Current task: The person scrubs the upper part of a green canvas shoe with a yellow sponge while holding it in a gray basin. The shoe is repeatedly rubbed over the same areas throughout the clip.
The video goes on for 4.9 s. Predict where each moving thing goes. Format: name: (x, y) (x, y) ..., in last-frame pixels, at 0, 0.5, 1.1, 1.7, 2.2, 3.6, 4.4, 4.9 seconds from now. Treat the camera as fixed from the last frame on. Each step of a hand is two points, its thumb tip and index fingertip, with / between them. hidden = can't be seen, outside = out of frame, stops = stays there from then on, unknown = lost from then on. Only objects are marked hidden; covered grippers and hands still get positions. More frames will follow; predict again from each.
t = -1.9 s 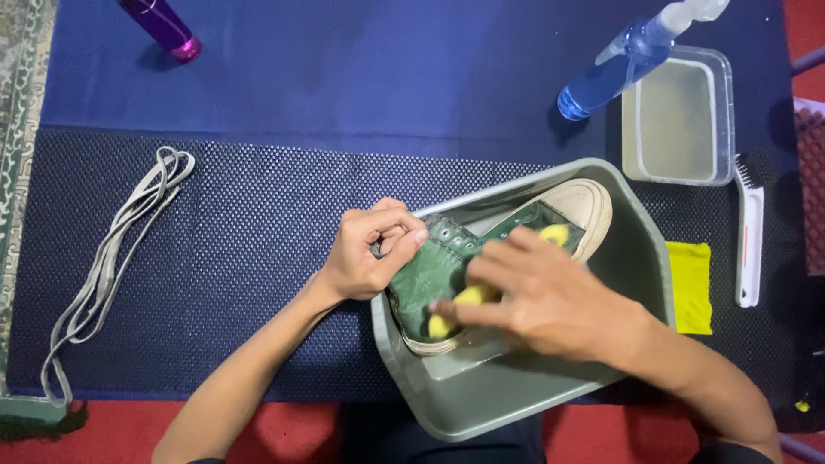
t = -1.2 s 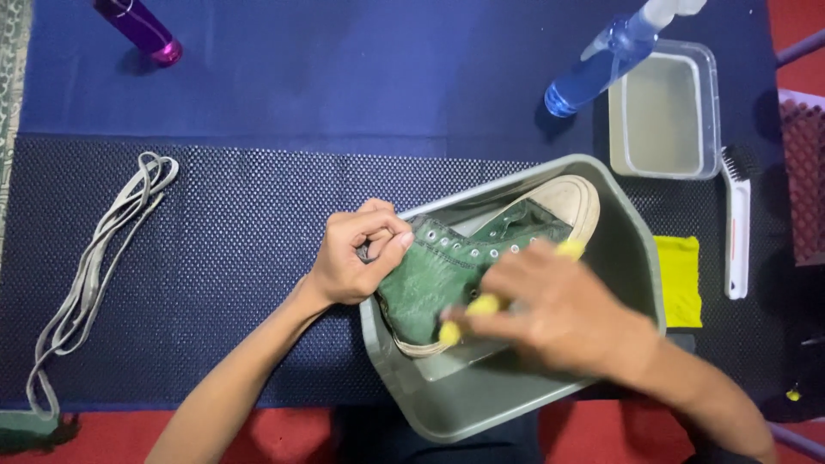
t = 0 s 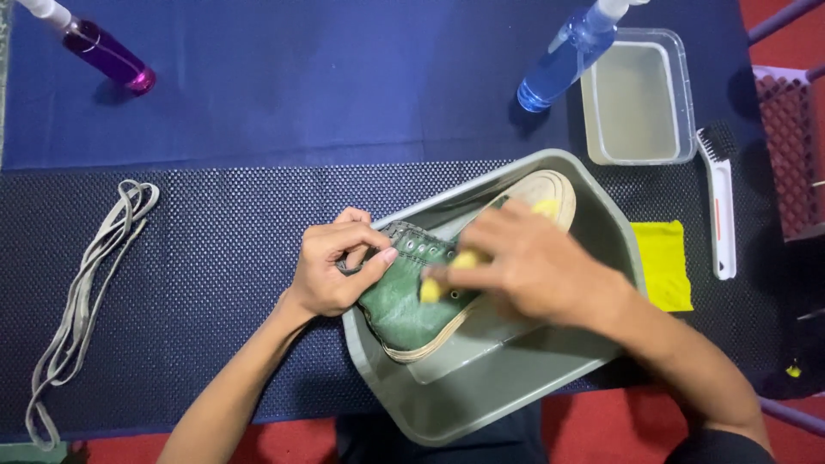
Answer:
yellow scrub brush: (489, 249) (494, 270) (526, 235) (492, 291) (535, 255) (580, 226) (566, 208) (528, 229)
right hand: (457, 269)/(427, 270) (485, 298)/(433, 294) (503, 267)/(465, 256) (489, 323)/(443, 318) (535, 296)/(474, 274) (555, 266)/(513, 245) (541, 236)/(503, 226) (517, 245)/(470, 248)

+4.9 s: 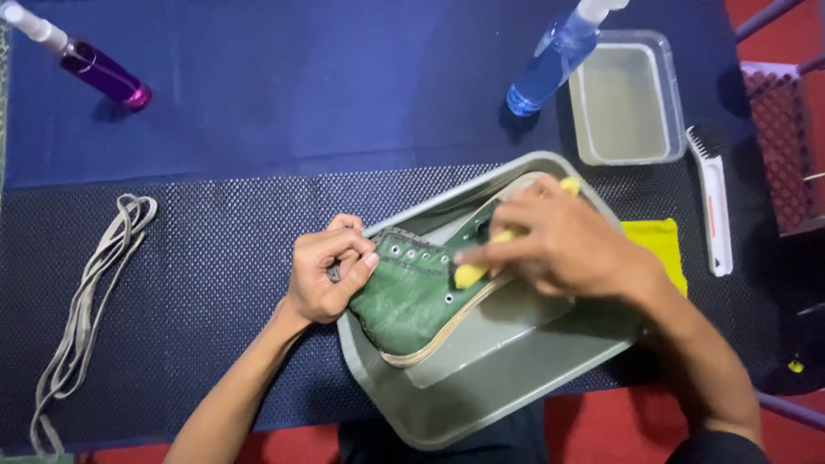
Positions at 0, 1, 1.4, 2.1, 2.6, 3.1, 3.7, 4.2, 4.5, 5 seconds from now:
yellow scrub brush: (517, 232) (460, 197) (436, 229) (404, 252) (411, 282) (409, 314) (419, 296) (430, 308) (435, 333) (400, 309)
left hand: (374, 259)/(373, 273) (372, 259)/(373, 268) (364, 254)/(373, 265) (319, 244)/(380, 255) (367, 263)/(380, 260) (373, 250)/(383, 247) stops
right hand: (507, 248)/(461, 252) (439, 206)/(397, 224) (416, 241)/(374, 260) (371, 256)/(330, 273) (372, 297)/(354, 307) (376, 346)/(358, 348) (394, 315)/(358, 324) (404, 336)/(370, 334) (404, 368)/(377, 363) (375, 345)/(380, 352)

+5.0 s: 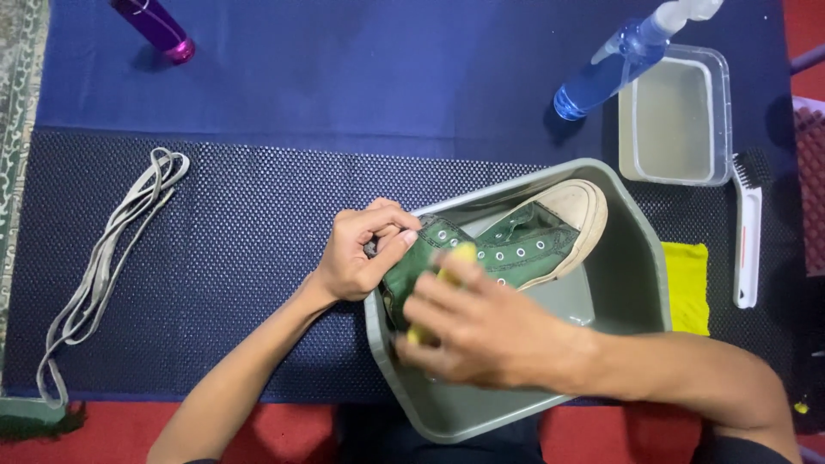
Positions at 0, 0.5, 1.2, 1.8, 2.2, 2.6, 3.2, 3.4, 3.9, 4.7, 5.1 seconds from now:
yellow scrub brush: (440, 296) (447, 283) (485, 284) (514, 286) (527, 288) (566, 268) (627, 236) (631, 237) (639, 204) (555, 234) (547, 230)
left hand: (412, 233)/(420, 235) (413, 231)/(422, 233) (411, 235)/(418, 239) (410, 235)/(417, 241) (409, 235)/(416, 242) (418, 242)/(416, 253) (410, 243)/(405, 258) stops
right hand: (412, 329)/(414, 337) (425, 295)/(394, 303) (452, 298)/(430, 307) (488, 306)/(457, 310) (503, 300)/(463, 306) (534, 284)/(500, 280) (592, 272)/(554, 238) (596, 268)/(553, 242) (601, 237)/(568, 219) (531, 264)/(494, 254) (522, 252)/(487, 251)

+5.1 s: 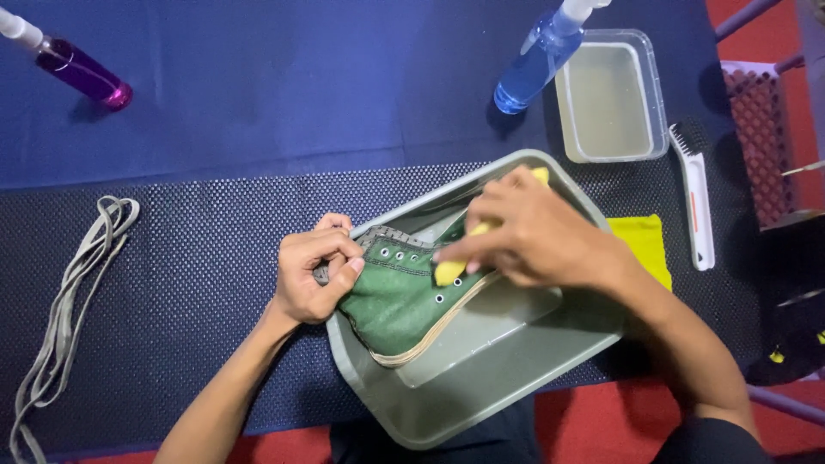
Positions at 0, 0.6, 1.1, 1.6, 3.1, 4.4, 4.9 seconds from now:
yellow scrub brush: (491, 226) (528, 213) (526, 220) (483, 222) (450, 202) (416, 249) (401, 264)
left hand: (359, 262)/(360, 275) (356, 261)/(357, 276) (357, 261)/(356, 278) (361, 259)/(368, 265) (357, 258)/(362, 265) (357, 253)/(366, 258) (351, 252)/(363, 255)
right hand: (473, 250)/(437, 255) (508, 245)/(472, 239) (511, 254)/(463, 243) (470, 240)/(427, 248) (453, 208)/(396, 229) (405, 255)/(357, 278) (377, 278)/(339, 289)

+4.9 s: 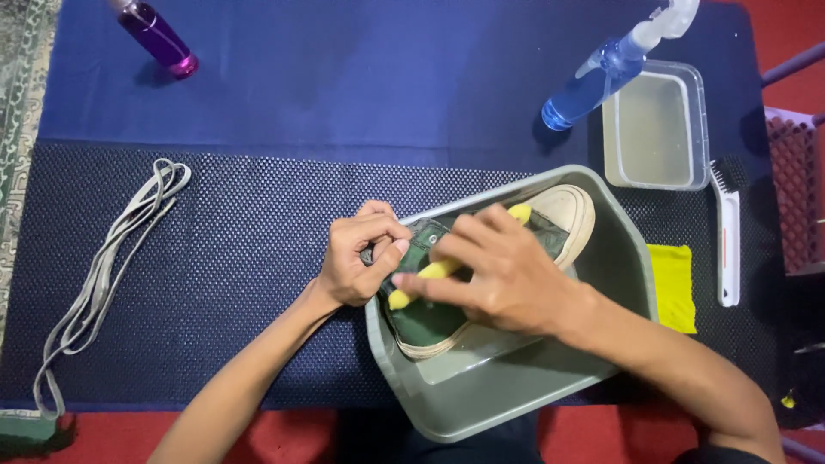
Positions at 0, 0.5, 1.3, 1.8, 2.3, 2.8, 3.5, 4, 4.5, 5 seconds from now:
yellow scrub brush: (459, 258) (452, 260) (461, 267) (457, 274) (463, 284) (498, 252) (520, 240) (520, 254) (497, 221) (493, 216)
left hand: (404, 241)/(412, 246) (386, 239)/(412, 250) (410, 246)/(415, 252) (409, 247)/(412, 252) (413, 244)/(414, 247) (412, 244)/(415, 248) (414, 245)/(417, 249) (414, 246)/(417, 251) (410, 243)/(415, 247) (406, 242)/(415, 245)
right hand: (433, 268)/(397, 273) (411, 276)/(398, 267) (428, 277)/(407, 274) (434, 284)/(405, 285) (430, 300)/(417, 299) (466, 266)/(442, 257) (477, 270)/(498, 264) (494, 287)/(498, 281) (483, 228)/(438, 237) (473, 221)/(432, 233)

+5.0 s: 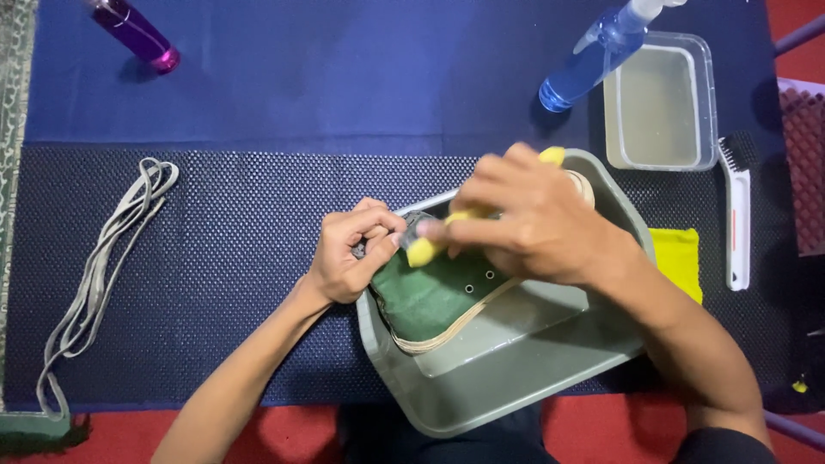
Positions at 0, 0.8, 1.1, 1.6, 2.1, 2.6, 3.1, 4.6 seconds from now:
yellow scrub brush: (485, 206) (533, 213) (484, 256) (447, 291) (445, 287) (446, 303) (454, 313) (578, 250)
left hand: (397, 236)/(406, 239) (403, 237)/(406, 246) (403, 238)/(406, 245) (403, 230)/(406, 236) (403, 233)/(407, 241) (406, 236)/(407, 241) (406, 235)/(405, 242) (412, 249)/(406, 247)
right hand: (465, 212)/(421, 227) (506, 249)/(484, 239) (480, 283)/(454, 281) (422, 303)/(403, 310) (420, 304)/(391, 311) (414, 329)/(397, 325) (424, 336)/(405, 338) (543, 275)/(516, 253)

